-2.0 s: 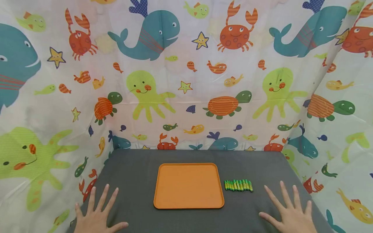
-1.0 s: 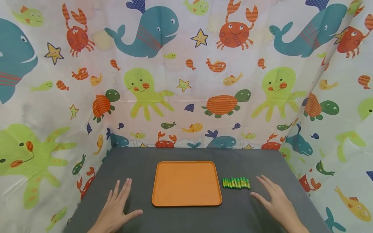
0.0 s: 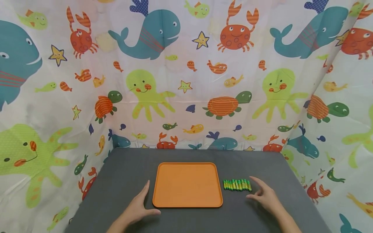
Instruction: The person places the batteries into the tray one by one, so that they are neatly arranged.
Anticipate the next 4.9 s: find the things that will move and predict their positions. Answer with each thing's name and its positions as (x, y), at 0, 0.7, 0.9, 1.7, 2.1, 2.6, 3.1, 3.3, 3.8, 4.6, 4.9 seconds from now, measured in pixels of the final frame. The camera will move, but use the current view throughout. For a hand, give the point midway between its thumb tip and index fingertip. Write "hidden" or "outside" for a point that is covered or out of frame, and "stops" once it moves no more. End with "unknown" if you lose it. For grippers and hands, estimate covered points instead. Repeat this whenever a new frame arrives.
green and yellow battery: (249, 185) (249, 185) (249, 185) (250, 185) (252, 181) (239, 173) (220, 169) (213, 168) (200, 168) (179, 172) (174, 175)
right hand: (248, 185) (245, 186) (245, 185) (248, 185) (251, 181) (238, 172) (219, 169) (212, 168) (200, 167) (180, 172) (175, 174)

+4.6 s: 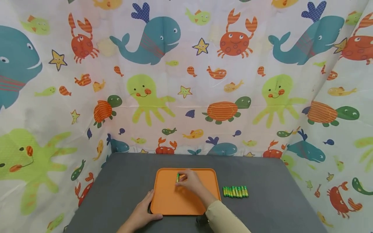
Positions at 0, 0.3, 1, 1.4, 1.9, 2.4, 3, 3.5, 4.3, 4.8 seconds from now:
green and yellow battery: (178, 177) (173, 180) (171, 183) stops
right hand: (179, 177) (174, 179) (171, 184) (171, 182) (172, 178) (177, 170) (194, 166) (208, 166) (233, 174) (241, 187)

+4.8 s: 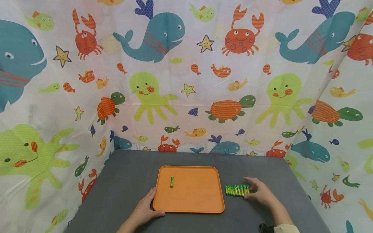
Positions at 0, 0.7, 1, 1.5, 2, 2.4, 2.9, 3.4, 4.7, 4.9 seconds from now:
green and yellow battery: (248, 190) (249, 190) (251, 189) (243, 176) (234, 171) (225, 169) (215, 167) (204, 167) (179, 176) (176, 179)
right hand: (244, 186) (247, 190) (249, 188) (241, 174) (233, 170) (225, 168) (214, 167) (204, 167) (179, 176) (177, 178)

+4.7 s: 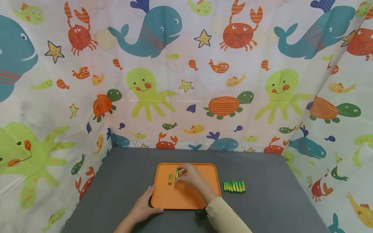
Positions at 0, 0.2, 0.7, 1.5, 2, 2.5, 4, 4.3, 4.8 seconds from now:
right hand: (178, 173) (176, 176) (174, 178) (175, 178) (176, 175) (178, 170) (202, 165) (208, 166) (222, 171)

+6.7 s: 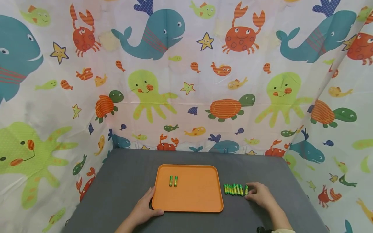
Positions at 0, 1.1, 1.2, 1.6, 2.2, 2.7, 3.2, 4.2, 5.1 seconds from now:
green and yellow battery: (247, 190) (230, 175) (227, 174) (217, 171) (199, 174) (191, 175) (184, 180) (177, 181) (177, 181)
right hand: (246, 190) (230, 174) (227, 174) (216, 171) (200, 173) (192, 175) (185, 178) (178, 180) (183, 175)

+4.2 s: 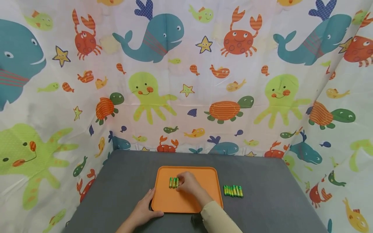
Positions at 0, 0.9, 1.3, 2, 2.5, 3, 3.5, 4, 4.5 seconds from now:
green and yellow battery: (241, 191) (241, 191) (241, 191) (241, 191) (241, 191) (241, 191) (241, 191) (241, 187) (235, 180)
right hand: (178, 181) (183, 176) (192, 174) (215, 173) (233, 186) (241, 193) (241, 191) (241, 186) (235, 179)

